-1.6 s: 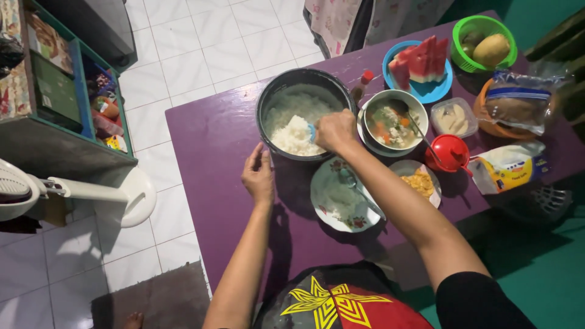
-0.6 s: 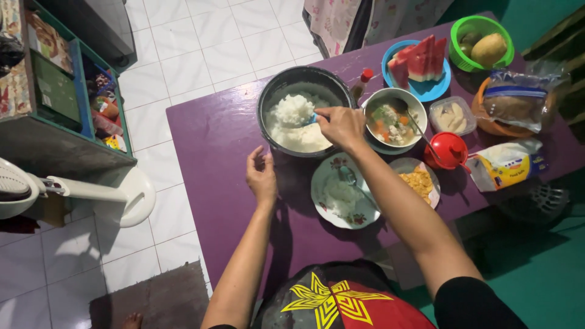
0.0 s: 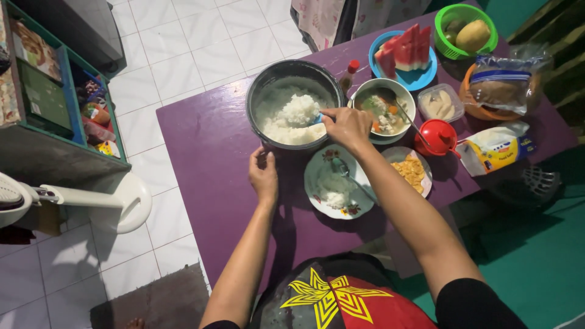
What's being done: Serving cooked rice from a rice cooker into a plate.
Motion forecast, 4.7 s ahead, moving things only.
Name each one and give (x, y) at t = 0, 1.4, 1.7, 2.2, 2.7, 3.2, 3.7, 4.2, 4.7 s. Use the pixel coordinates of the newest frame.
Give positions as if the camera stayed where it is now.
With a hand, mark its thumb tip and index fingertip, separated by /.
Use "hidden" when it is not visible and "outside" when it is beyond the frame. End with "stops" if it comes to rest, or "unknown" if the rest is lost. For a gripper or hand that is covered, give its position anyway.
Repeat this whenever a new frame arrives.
blue plastic rice paddle: (317, 117) (328, 117) (330, 118) (329, 121) (327, 123) (361, 157) (351, 171) (347, 170) (348, 184)
left hand: (270, 154)/(265, 148) (277, 153)/(268, 147) (279, 153)/(271, 148) (278, 152)/(272, 148) (279, 153)/(273, 149) (288, 163)/(283, 157) (297, 176)/(293, 167) (297, 178)/(299, 167) (298, 175)/(298, 167)
right hand: (323, 118)/(323, 112) (334, 118)/(335, 111) (336, 119)/(337, 112) (335, 121)/(336, 115) (332, 123)/(334, 115) (366, 160)/(369, 152) (358, 179)/(354, 168) (364, 188)/(357, 176) (359, 197)/(363, 178)

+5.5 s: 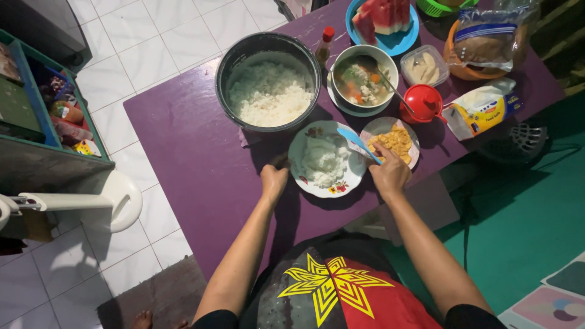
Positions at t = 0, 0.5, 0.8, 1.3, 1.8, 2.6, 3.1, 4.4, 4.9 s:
blue plastic rice paddle: (358, 144) (333, 149) (334, 159) (339, 153) (331, 145) (291, 76) (254, 94) (256, 103) (259, 118)
metal tablespoon: (356, 151) (335, 152) stops
left hand: (288, 160)/(286, 153) (289, 163)/(288, 157) (288, 163)/(288, 157) (287, 165)/(287, 157) (288, 162)/(288, 155) (230, 132)/(225, 127) stops
right hand: (373, 165)/(375, 144) (343, 163)/(345, 148) (350, 173)/(344, 160) (360, 161)/(347, 155) (349, 149)/(339, 145) (308, 82)/(307, 73) (261, 95)/(263, 92) (266, 107)/(258, 102) (263, 120)/(261, 115)

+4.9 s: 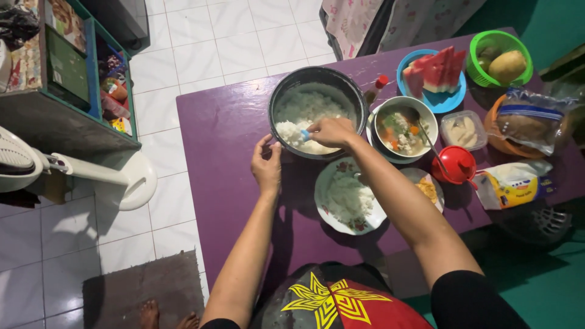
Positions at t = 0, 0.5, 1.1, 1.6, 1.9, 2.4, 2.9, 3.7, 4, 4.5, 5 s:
blue plastic rice paddle: (305, 134) (319, 122) (317, 138) (319, 129) (332, 127) (375, 144) (385, 186) (379, 176) (371, 185) (370, 188) (382, 192)
left hand: (278, 143)/(271, 135) (279, 142)/(271, 137) (280, 143)/(273, 137) (280, 144)/(274, 138) (278, 146)/(276, 140) (295, 155)/(295, 153) (308, 169)/(306, 163) (313, 175)/(312, 168) (312, 180)/(314, 169) (315, 181)/(315, 178) (315, 183)/(314, 179)
right hand: (309, 137)/(307, 132) (324, 125)/(321, 118) (323, 140)/(321, 134) (325, 131)/(324, 123) (339, 130)/(339, 122) (383, 150)/(384, 142) (389, 189)/(389, 179) (390, 199)/(385, 181) (384, 207)/(379, 191) (384, 210)/(381, 197) (394, 215)/(393, 202)

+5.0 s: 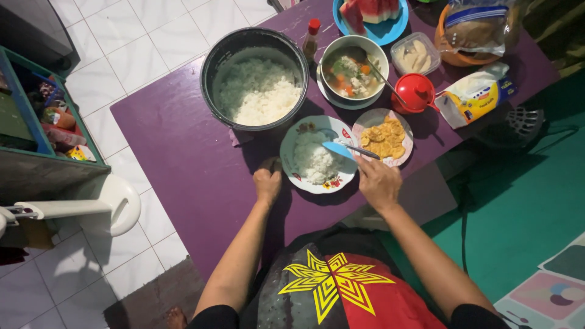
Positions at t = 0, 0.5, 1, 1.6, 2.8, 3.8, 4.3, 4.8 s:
blue plastic rice paddle: (342, 151) (329, 165) (332, 178) (362, 142) (359, 131) (320, 144) (324, 116) (283, 80)
metal tablespoon: (358, 149) (358, 149) (358, 149) (358, 149) (344, 139) stops
left hand: (279, 161)/(278, 157) (278, 160)/(277, 158) (281, 162)/(279, 155) (282, 162)/(278, 156) (281, 164)/(278, 158) (280, 163)/(277, 156) (271, 164)/(273, 160) (217, 131)/(214, 123)
right hand: (360, 169)/(355, 157) (351, 179)/(341, 167) (349, 189)/(348, 183) (373, 161)/(376, 149) (358, 151)/(373, 143) (349, 152)/(328, 142) (346, 126)/(346, 120) (288, 65)/(291, 70)

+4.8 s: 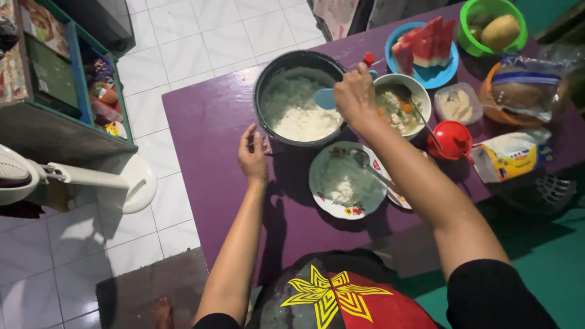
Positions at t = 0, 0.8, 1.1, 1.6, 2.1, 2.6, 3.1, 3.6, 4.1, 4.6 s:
blue plastic rice paddle: (330, 98) (310, 125) (296, 122) (288, 110) (291, 118) (301, 116) (351, 111) (374, 154) (356, 167) (346, 165)
left hand: (257, 133)/(255, 124) (264, 136)/(261, 132) (264, 136)/(261, 132) (265, 137)/(261, 133) (265, 138)/(262, 134) (267, 138)/(264, 134) (275, 146)/(276, 146) (296, 165)/(297, 159) (304, 167)/(303, 158) (304, 167)/(305, 158)
right hand: (338, 85)/(340, 91) (317, 119)/(321, 123) (303, 117)/(304, 119) (291, 109)/(295, 111) (293, 117)/(296, 115) (304, 114)/(306, 112) (358, 117)/(362, 112) (375, 162)/(380, 156) (379, 186)/(363, 168) (372, 179)/(354, 166)

